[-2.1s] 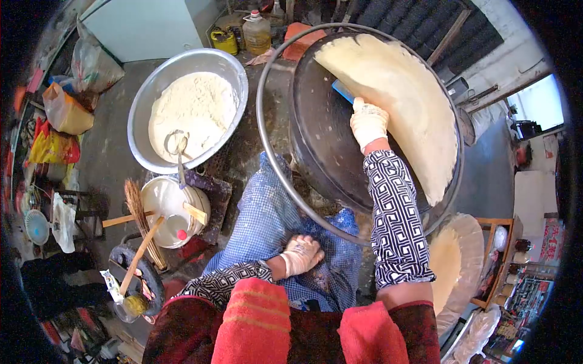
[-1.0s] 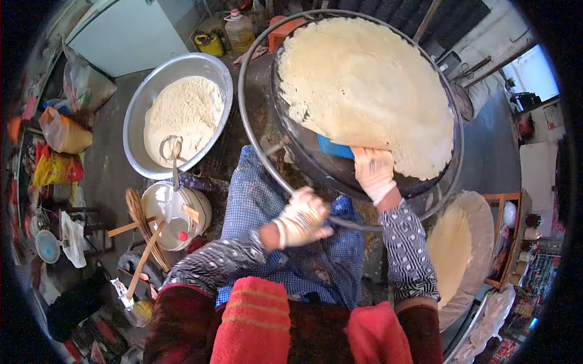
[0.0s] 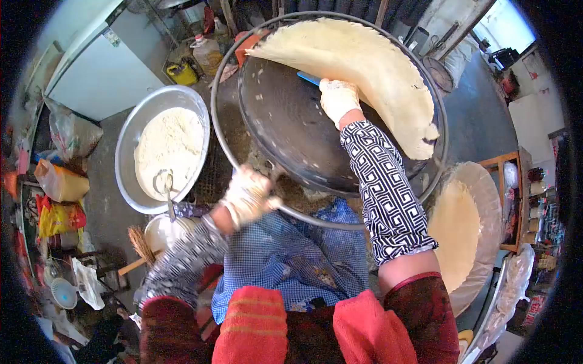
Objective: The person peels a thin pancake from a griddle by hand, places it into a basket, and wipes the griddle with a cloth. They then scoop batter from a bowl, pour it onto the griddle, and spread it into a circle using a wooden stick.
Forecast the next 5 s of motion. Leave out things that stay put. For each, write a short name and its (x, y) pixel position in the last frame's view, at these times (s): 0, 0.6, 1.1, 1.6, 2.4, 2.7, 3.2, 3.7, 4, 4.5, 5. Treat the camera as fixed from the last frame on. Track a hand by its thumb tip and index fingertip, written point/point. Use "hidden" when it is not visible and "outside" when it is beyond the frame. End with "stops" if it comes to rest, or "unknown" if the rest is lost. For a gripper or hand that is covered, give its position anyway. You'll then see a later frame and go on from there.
large thin pancake: (364, 68) (367, 61) (328, 87) (328, 87) (328, 87) (328, 87) (316, 78) (323, 59) (314, 87) (337, 105) (409, 168)
blue scraper: (310, 79) (334, 71) (367, 225) (391, 334) hidden hidden hidden hidden hidden hidden (387, 331)
round black griddle with ring handle: (328, 109) (331, 109) (331, 109) (331, 109) (318, 100) (317, 101) (313, 94) (321, 95) stops
left hand: (277, 206)/(261, 187) (318, 263)/(315, 252) (314, 262)/(312, 255) (332, 250)/(335, 241) (284, 193)/(288, 175) (227, 136)/(222, 121) (287, 189)/(287, 161) (261, 77)/(270, 65) (281, 129)/(279, 99) (256, 138)/(259, 129) (251, 172)/(245, 160)
right hand: (327, 90)/(327, 83) (348, 84)/(348, 84) (390, 242)/(392, 235) (384, 339)/(390, 342) (399, 171)/(391, 168) (325, 137)/(338, 128) (280, 114)/(281, 106) (350, 94)/(348, 87) (371, 176)/(382, 162) (398, 166)/(392, 162) (500, 191)/(499, 184)

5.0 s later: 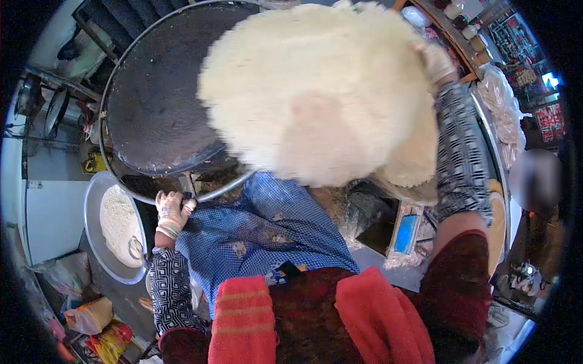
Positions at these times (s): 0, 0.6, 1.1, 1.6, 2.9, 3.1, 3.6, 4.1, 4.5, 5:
large thin pancake: (314, 91) (410, 111) (397, 118) (374, 129) stops
long flat wooden spreading stick: (168, 276) (168, 276) (168, 276) (168, 276) (168, 276) (168, 276) (167, 277) (143, 280) (126, 241) (130, 186)
metal ladle with blue handle: (138, 253) (138, 253) (138, 253) (138, 253) (138, 253) (138, 253) (138, 253) (138, 253) (138, 255) (111, 225)
left hand: (191, 204)/(181, 198) (184, 203)/(173, 196) (191, 204)/(183, 200) (288, 202)/(278, 180) (249, 187)/(233, 184) (314, 188)/(306, 186) (236, 295)/(234, 287) (165, 286)/(173, 271) (137, 255)/(139, 255) (123, 240)/(122, 240)
right hand: (417, 52)/(411, 46) (391, 82)/(391, 79) (364, 140)/(362, 139) (281, 147)/(272, 153) (247, 149)/(236, 154) (229, 190)/(232, 201) (157, 270)/(160, 264) (133, 265)/(132, 238) (172, 271)/(180, 268) (180, 242)/(185, 244)

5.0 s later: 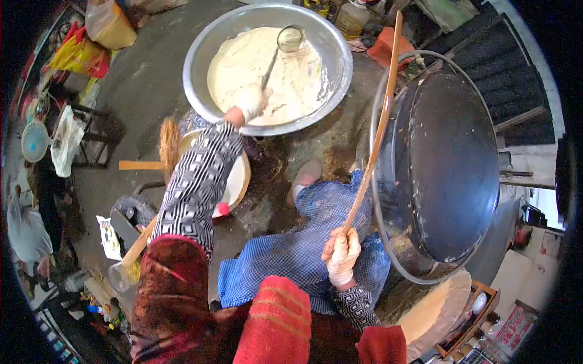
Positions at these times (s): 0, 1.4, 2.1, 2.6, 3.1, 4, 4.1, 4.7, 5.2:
round black griddle with ring handle: (448, 166) (448, 166) (448, 166) (448, 166) (448, 166) (441, 173) (439, 172) (429, 179) (432, 179)
long flat wooden spreading stick: (380, 132) (416, 191) (458, 219) (460, 225) (458, 259) (433, 200) (439, 201) (448, 207) (453, 215)
metal ladle with blue handle: (275, 59) (292, 130) (340, 125) (414, 211) (398, 115) (252, 123) stops
left hand: (271, 93)/(263, 84) (265, 175)/(262, 191) (315, 222)/(321, 190) (367, 227)/(394, 226) (358, 197)/(367, 168) (374, 268)/(388, 254) (372, 269)/(387, 254) (373, 260)/(386, 246) (369, 256)/(382, 239)
right hand: (340, 233)/(336, 235) (373, 260)/(372, 260) (421, 259)/(422, 260) (421, 258)/(420, 260) (433, 284)/(433, 280) (416, 263)/(416, 267) (417, 261)/(417, 265) (425, 261)/(427, 263) (431, 261)/(431, 266)

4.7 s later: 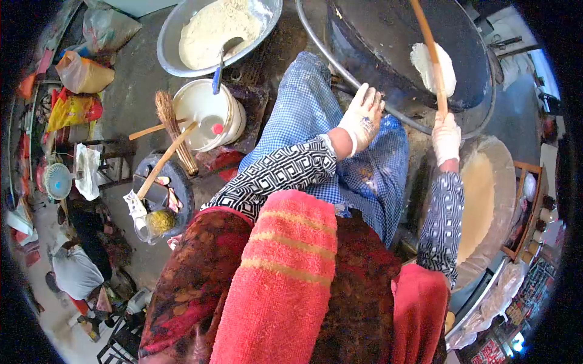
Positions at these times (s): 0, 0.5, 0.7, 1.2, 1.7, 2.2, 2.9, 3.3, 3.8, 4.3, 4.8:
round black griddle with ring handle: (405, 45) (409, 46) (412, 52) (412, 55) (414, 58) (410, 39) (411, 32) (414, 27) stops
long flat wooden spreading stick: (433, 56) (445, 65) (419, 69) (424, 67) (450, 71) (448, 68) (447, 62) (433, 61) (456, 69) (451, 70) (428, 54)
left hand: (374, 118)/(381, 100) (370, 119)/(373, 95) (367, 114)/(369, 90) (353, 91)/(350, 73) (335, 69)/(333, 56) (357, 101)/(360, 80) (332, 65)/(330, 48) (356, 84)/(356, 67) (354, 98)/(356, 75) (332, 65)/(332, 48) (373, 116)/(378, 92)
right hand: (437, 111)/(443, 116) (446, 113)/(450, 122) (435, 120)/(440, 129) (434, 116)/(441, 126) (450, 119)/(453, 129) (452, 122)/(455, 132) (448, 126)/(453, 134) (449, 123)/(454, 131) (456, 123)/(459, 130) (454, 126)/(457, 133) (443, 117)/(448, 122)

